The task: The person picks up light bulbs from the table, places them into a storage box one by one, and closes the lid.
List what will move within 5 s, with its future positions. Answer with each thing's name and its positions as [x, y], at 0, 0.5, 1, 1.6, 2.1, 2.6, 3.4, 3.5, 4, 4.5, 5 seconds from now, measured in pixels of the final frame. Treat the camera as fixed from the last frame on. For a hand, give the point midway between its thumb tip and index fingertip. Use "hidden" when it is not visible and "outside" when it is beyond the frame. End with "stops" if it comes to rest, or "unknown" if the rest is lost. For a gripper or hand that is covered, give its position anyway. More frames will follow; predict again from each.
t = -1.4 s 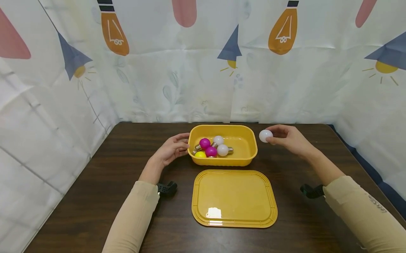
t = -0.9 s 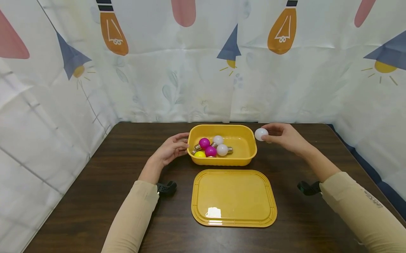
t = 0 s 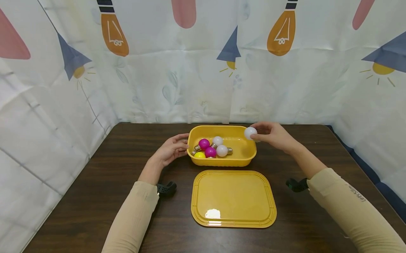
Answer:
white light bulb: [251, 134] [244, 133] [240, 133] [235, 134] [233, 133] [230, 134] [226, 136] [226, 137] [225, 139] [224, 140] [223, 143]
right hand: [246, 133] [239, 133] [234, 133] [229, 133] [226, 132] [224, 132] [220, 135] [219, 136] [218, 139] [216, 140] [216, 143]

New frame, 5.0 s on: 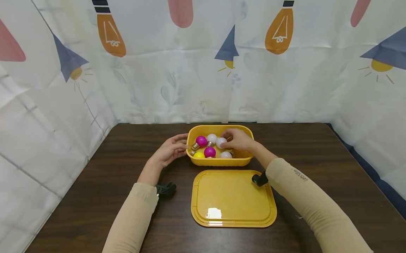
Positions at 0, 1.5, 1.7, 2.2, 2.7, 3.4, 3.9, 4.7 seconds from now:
left hand: [181, 140] [179, 144] [177, 147] [176, 152] [177, 158] [181, 166] [182, 171] [184, 176]
right hand: [215, 143] [232, 133] [241, 132] [257, 141] [263, 154] [266, 168] [266, 175] [264, 179]

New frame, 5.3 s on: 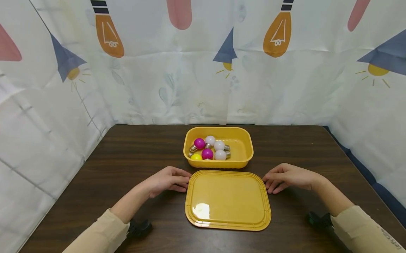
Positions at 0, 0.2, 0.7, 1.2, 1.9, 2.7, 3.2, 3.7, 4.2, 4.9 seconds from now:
yellow plastic box lid: [228, 200] [228, 200] [228, 201] [228, 203] [228, 196] [231, 192] [230, 181] [227, 174] [225, 170] [226, 165]
left hand: [184, 180] [184, 182] [185, 184] [186, 184] [184, 184] [185, 185] [184, 174] [181, 169] [181, 165] [180, 161]
right hand: [261, 182] [260, 182] [260, 182] [259, 185] [259, 189] [261, 181] [261, 169] [259, 164] [259, 162] [265, 163]

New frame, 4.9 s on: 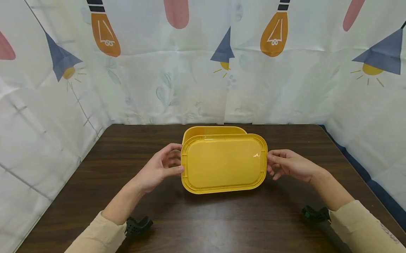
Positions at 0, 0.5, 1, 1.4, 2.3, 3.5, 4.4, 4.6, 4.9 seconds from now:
yellow plastic box lid: [224, 164] [225, 159] [228, 155] [230, 158] [239, 164] [230, 161] [226, 159] stops
left hand: [178, 161] [178, 159] [178, 164] [180, 168] [188, 175] [184, 166] [180, 152] stops
right hand: [263, 162] [266, 158] [266, 154] [266, 156] [274, 159] [264, 159] [259, 161] stops

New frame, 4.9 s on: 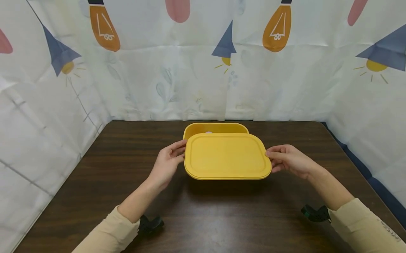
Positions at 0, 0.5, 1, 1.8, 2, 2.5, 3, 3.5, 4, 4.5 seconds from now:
yellow plastic box lid: [227, 156] [227, 155] [227, 154] [225, 148] [224, 146] [220, 144] [219, 142] [219, 140] [217, 139] [217, 137]
left hand: [179, 149] [181, 149] [182, 149] [181, 148] [180, 146] [178, 144] [178, 141] [178, 139] stops
right hand: [260, 158] [259, 156] [258, 152] [256, 146] [254, 143] [251, 143] [250, 143] [247, 141] [245, 139] [244, 136]

